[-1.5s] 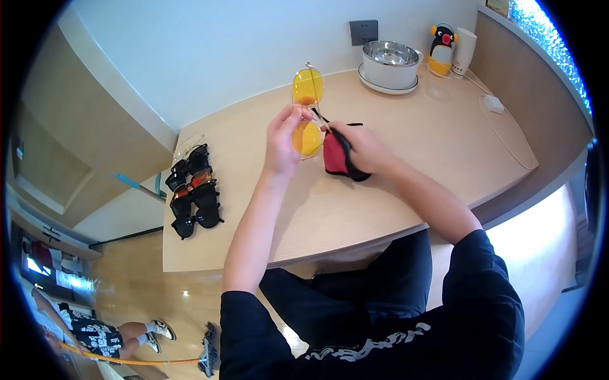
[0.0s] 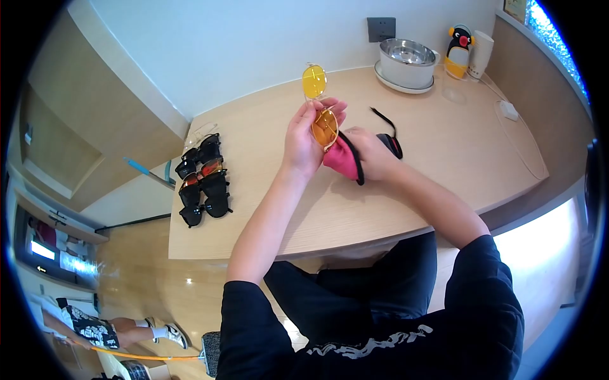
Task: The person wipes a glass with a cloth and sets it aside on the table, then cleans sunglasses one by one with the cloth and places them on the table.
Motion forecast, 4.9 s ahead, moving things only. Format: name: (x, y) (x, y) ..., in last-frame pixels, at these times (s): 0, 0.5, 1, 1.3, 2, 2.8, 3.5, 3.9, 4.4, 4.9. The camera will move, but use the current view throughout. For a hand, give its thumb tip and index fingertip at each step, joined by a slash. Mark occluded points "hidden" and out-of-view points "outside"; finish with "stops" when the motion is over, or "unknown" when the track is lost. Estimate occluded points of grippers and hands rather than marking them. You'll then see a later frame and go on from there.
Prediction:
yellow-lens sunglasses: (319, 105) (285, 100) (318, 115) (343, 118) (314, 110) (351, 74) (348, 66) (349, 69) (343, 70) (343, 70)
pink and black cleaning cloth: (346, 158) (374, 127) (358, 134) (358, 134) (371, 125) (360, 125) stops
left hand: (310, 104)/(321, 107) (277, 100)/(285, 99) (311, 111)/(316, 121) (332, 121)/(336, 129) (311, 108)/(312, 109) (343, 72)/(344, 71) (341, 64)/(341, 63) (342, 67)/(340, 66) (194, 113)/(198, 110) (197, 136)/(198, 133)
right hand: (339, 160)/(338, 150) (377, 123)/(376, 117) (352, 128)/(345, 123) (357, 130)/(345, 122) (372, 119)/(369, 114) (360, 118)/(364, 117) (358, 117)/(363, 116) (358, 118)/(361, 115) (358, 117)/(358, 111) (359, 117)/(356, 112)

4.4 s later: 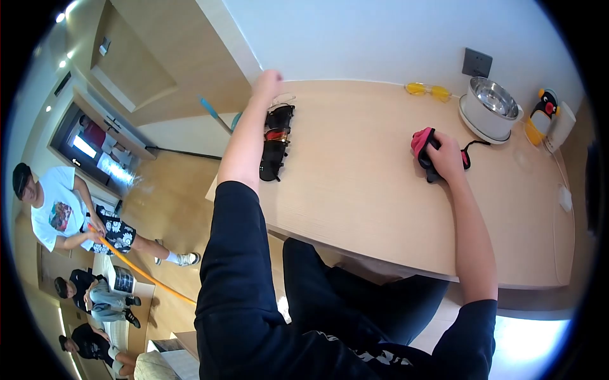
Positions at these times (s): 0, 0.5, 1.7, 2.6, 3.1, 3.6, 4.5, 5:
pink and black cleaning cloth: (425, 151) (427, 151) (413, 155) (423, 153) (425, 157) (431, 155) (437, 158) (435, 158)
clear wire-frame glasses: (282, 99) (281, 101) (405, 132) (419, 129) (427, 130) (422, 127) (412, 151) (410, 150)
left hand: (277, 80)/(282, 78) (274, 100)/(276, 98) (403, 151)/(402, 147) (407, 148)/(412, 147) (406, 149)/(411, 147) (407, 148)/(407, 153) (404, 149)/(408, 160) (401, 147)/(405, 155)
right hand: (426, 142)/(429, 137) (427, 143)/(426, 137) (412, 151)/(408, 143) (419, 144)/(416, 135) (426, 139)/(421, 133) (441, 131)/(426, 119) (439, 139)/(428, 132) (431, 142)/(426, 134)

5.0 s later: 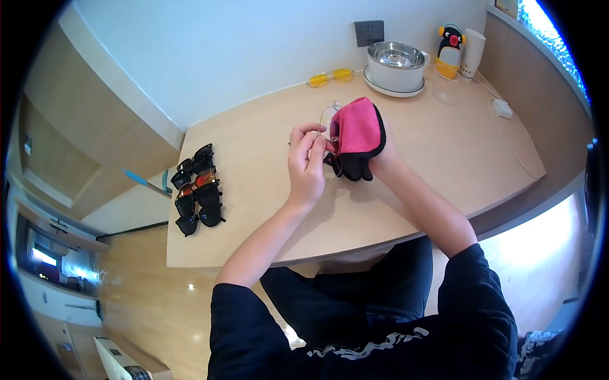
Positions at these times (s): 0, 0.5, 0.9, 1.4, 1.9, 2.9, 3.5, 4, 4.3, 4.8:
pink and black cleaning cloth: (359, 134) (364, 130) (341, 156) (333, 160) (336, 157) (339, 153) (332, 160) (334, 152) (359, 132) (362, 131)
clear wire-frame glasses: (331, 138) (333, 137) (316, 122) (320, 120) (320, 120) (307, 119) (314, 120) (301, 117) (273, 105) (331, 131)
left hand: (322, 139)/(329, 144) (322, 138)/(329, 144) (304, 126)/(319, 131) (316, 128)/(329, 129) (316, 128)/(329, 125) (304, 126)/(314, 122) (306, 126)/(319, 128) (293, 121)/(305, 120) (262, 114)/(273, 107) (318, 131)/(335, 136)
right hand: (349, 121)/(340, 116) (360, 112)/(348, 111) (322, 156)/(316, 146) (327, 159)/(321, 143) (326, 158)/(324, 137) (331, 138)/(323, 133) (326, 160)/(320, 148) (331, 153)/(326, 139) (356, 111)/(346, 116) (358, 109)/(347, 116)

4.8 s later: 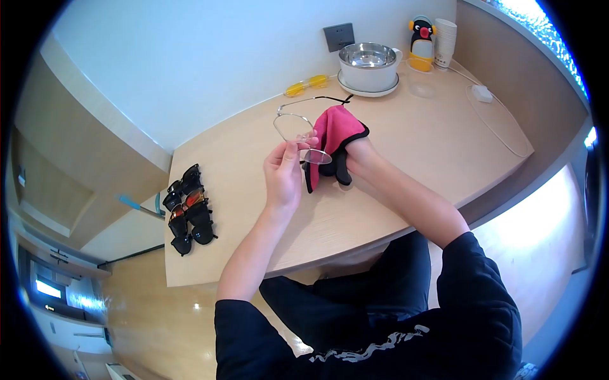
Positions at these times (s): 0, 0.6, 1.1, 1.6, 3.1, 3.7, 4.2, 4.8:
pink and black cleaning cloth: (336, 137) (357, 117) (326, 155) (340, 133) (356, 142) (353, 140) (355, 138) (359, 136)
clear wire-frame glasses: (304, 141) (266, 138) (272, 143) (216, 139) (299, 102) (314, 85) (313, 87) (308, 92)
left hand: (291, 142)/(308, 146) (253, 135)/(265, 141) (260, 135)/(270, 144) (207, 138)/(214, 142) (303, 95)/(299, 95) (311, 87)/(307, 82) (309, 88)/(305, 83) (180, 174)/(180, 170)
right hand: (330, 116)/(319, 124) (363, 86)/(346, 89) (310, 154)/(312, 159) (333, 119)/(329, 122) (351, 131)/(348, 126) (349, 132)/(350, 129) (345, 125)/(343, 127) (354, 122)/(348, 118)

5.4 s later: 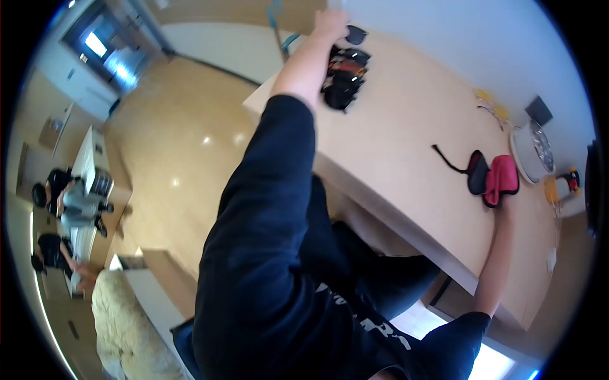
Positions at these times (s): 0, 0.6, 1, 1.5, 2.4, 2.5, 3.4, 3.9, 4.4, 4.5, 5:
pink and black cleaning cloth: (496, 177) (509, 156) (504, 168) (491, 165) (492, 164) (492, 163) (496, 174) (515, 173) (495, 180) (488, 176) (497, 172)
black sunglasses with gold chain arms: (347, 33) (494, 119) (489, 146) (486, 148) (479, 146) (478, 145) (478, 148) (484, 145) (483, 154) (483, 144) (482, 156)
left hand: (343, 31)/(341, 25) (486, 119)/(482, 117) (485, 158)/(481, 160) (472, 158)/(470, 162) (472, 152)/(466, 153) (471, 152)/(464, 154) (471, 148)/(468, 153) (477, 133)/(470, 153) (476, 137)/(466, 158) (476, 130)/(466, 148) (477, 141)/(468, 159)
right hand: (508, 161)/(499, 158) (518, 138)/(506, 123) (501, 154)/(500, 143) (499, 152)/(494, 143) (492, 149)/(480, 142) (491, 148)/(480, 141) (486, 163)/(492, 150) (499, 169)/(502, 157) (479, 163)/(487, 154) (473, 162)/(480, 156) (495, 154)/(490, 145)

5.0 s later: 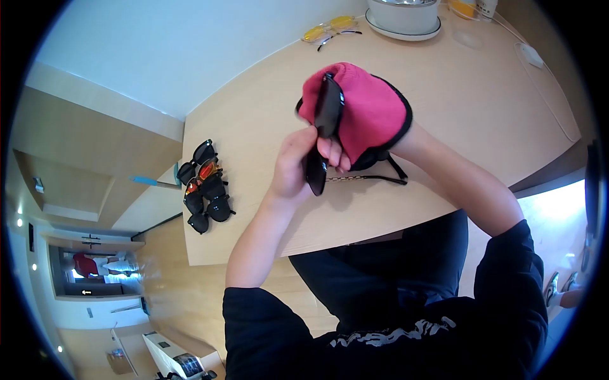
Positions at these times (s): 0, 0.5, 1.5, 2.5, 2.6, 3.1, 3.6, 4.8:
pink and black cleaning cloth: (364, 113) (375, 119) (372, 127) (366, 131) (366, 132) (363, 137) (343, 171) (344, 178)
black sunglasses with gold chain arms: (324, 134) (283, 129) (230, 144) (233, 167) (236, 166) (246, 159) (261, 143) (251, 152)
left hand: (305, 126)/(318, 154) (262, 123)/(280, 156) (223, 139)/(233, 169) (243, 187)/(242, 190) (246, 186)/(244, 189) (255, 185)/(254, 187) (237, 137)/(255, 175) (264, 176)/(263, 185)
right hand: (336, 105)/(323, 103) (349, 131)/(340, 106) (346, 140)/(337, 116) (345, 152)/(336, 131) (348, 160)/(335, 132) (353, 168)/(333, 135) (348, 190)/(329, 178) (324, 187)/(326, 194)

